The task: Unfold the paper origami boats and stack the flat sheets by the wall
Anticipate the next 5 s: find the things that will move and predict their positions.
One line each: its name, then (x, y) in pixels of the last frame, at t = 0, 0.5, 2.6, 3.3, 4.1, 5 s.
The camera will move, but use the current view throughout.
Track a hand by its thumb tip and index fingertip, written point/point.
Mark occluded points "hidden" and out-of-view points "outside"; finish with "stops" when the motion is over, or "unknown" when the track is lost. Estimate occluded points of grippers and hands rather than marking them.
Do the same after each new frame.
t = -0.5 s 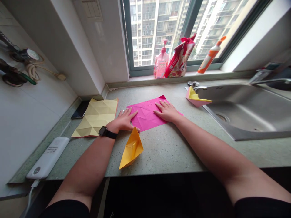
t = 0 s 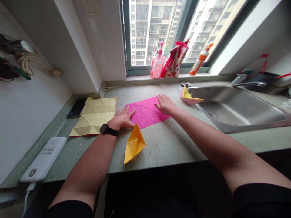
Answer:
right hand: (152, 106)/(154, 99) (140, 112)/(141, 103) (161, 107)/(159, 108) (159, 111)/(157, 110) stops

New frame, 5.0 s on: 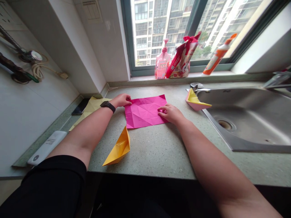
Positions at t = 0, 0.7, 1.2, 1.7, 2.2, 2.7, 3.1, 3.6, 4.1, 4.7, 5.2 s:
magenta creased paper sheet: (146, 111) (125, 91) (89, 110) (90, 116) (91, 117) stops
golden-yellow origami boat paper: (119, 148) (119, 148) (119, 148) (119, 148) (119, 148) (119, 148) (119, 148) (119, 148) (119, 148) (121, 141) (140, 122)
left hand: (133, 105)/(130, 104) (104, 97)/(100, 95) (73, 120)/(71, 117) (78, 122)/(78, 120) (78, 124)/(75, 120) (83, 115)/(82, 110) (100, 122)/(97, 115) (101, 123)/(98, 115) (103, 116)/(103, 111) (125, 131)/(123, 134) (136, 115)/(137, 119)
right hand: (158, 113)/(157, 112) (163, 106)/(161, 103) (161, 108)/(158, 106) (161, 109)/(159, 107) (161, 109)/(159, 107) (160, 109)/(159, 107) (160, 109)/(158, 107) (160, 109)/(158, 107) (160, 109)/(158, 107) (160, 109)/(157, 107) (143, 117)/(141, 117)

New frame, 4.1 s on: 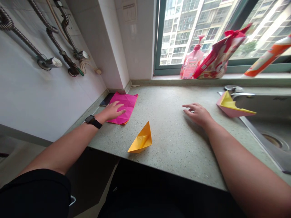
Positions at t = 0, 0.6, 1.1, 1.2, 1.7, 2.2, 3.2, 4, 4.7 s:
golden-yellow origami boat paper: (142, 140) (144, 134) (164, 119) (164, 120) (166, 120) (168, 122) (165, 117) (163, 112) (165, 115)
left hand: (127, 109)/(126, 105) (146, 126)/(144, 128) (159, 113)/(159, 117) (159, 113)/(158, 118) (159, 113)/(162, 115) (161, 113)/(164, 114) (160, 112)/(163, 111) (155, 108)/(157, 112) (156, 109)/(158, 105)
right hand: (184, 110)/(181, 108) (184, 110)/(181, 108) (167, 115)/(164, 115) (167, 115)/(163, 115) (168, 115)/(165, 114) (163, 115)/(164, 114) (175, 107)/(175, 110) (165, 111)/(167, 106) (170, 113)/(166, 114)

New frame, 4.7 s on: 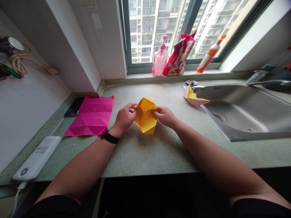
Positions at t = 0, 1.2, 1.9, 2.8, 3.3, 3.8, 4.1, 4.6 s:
golden-yellow origami boat paper: (146, 115) (145, 123) (149, 114) (148, 109) (145, 120) (148, 115) (150, 104) (150, 106)
left hand: (136, 111)/(138, 106) (139, 113)/(142, 114) (128, 101)/(128, 102) (140, 106)/(142, 109) (146, 114)/(147, 116) (143, 112)/(143, 112) (126, 99)/(126, 102) (126, 108)/(132, 108)
right hand: (150, 112)/(147, 113) (149, 118)/(147, 120) (154, 109)/(152, 109) (158, 103)/(155, 102) (150, 111)/(145, 111) (156, 106)/(147, 109) (170, 97)/(165, 96) (176, 103)/(172, 105)

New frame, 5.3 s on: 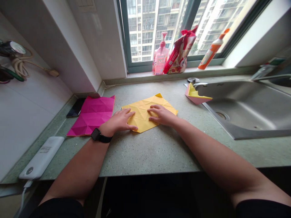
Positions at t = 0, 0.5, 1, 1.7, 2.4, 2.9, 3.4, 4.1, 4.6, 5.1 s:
golden-yellow origami boat paper: (148, 113) (147, 113) (146, 111) (146, 113) (145, 113) (147, 114) (150, 112) (150, 111) (91, 104) (91, 110)
left hand: (137, 129)/(135, 114) (136, 136)/(133, 112) (136, 136)/(131, 111) (136, 135)/(133, 111) (136, 135)/(132, 111) (127, 115)/(122, 109) (127, 110)/(124, 108) (127, 103)/(126, 104) (73, 114)/(67, 113) unknown
right hand: (148, 119)/(146, 113) (136, 120)/(137, 110) (138, 114)/(139, 105) (161, 98)/(167, 93) (156, 109)/(159, 102) (163, 106)/(166, 100) (166, 109)/(164, 108) (165, 108)/(163, 104) stops

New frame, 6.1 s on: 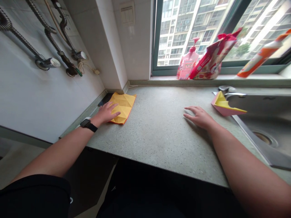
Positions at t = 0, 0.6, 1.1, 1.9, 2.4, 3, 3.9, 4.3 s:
pink and yellow origami boat: (225, 106) (225, 106) (225, 106) (222, 106) (167, 109) (161, 126) stops
left hand: (118, 113)/(116, 105) (121, 116)/(118, 109) (138, 90)/(139, 86) (159, 114)/(158, 118) (153, 105)/(152, 97) (156, 112)/(159, 105) (155, 114)/(157, 114) (155, 114)/(157, 114)
right hand: (183, 115)/(183, 110) (183, 115)/(182, 110) (183, 116)/(182, 110) (226, 110)/(227, 109) (174, 114)/(173, 116) (160, 111)/(161, 114) (159, 118)/(164, 120) (161, 118)/(164, 120)

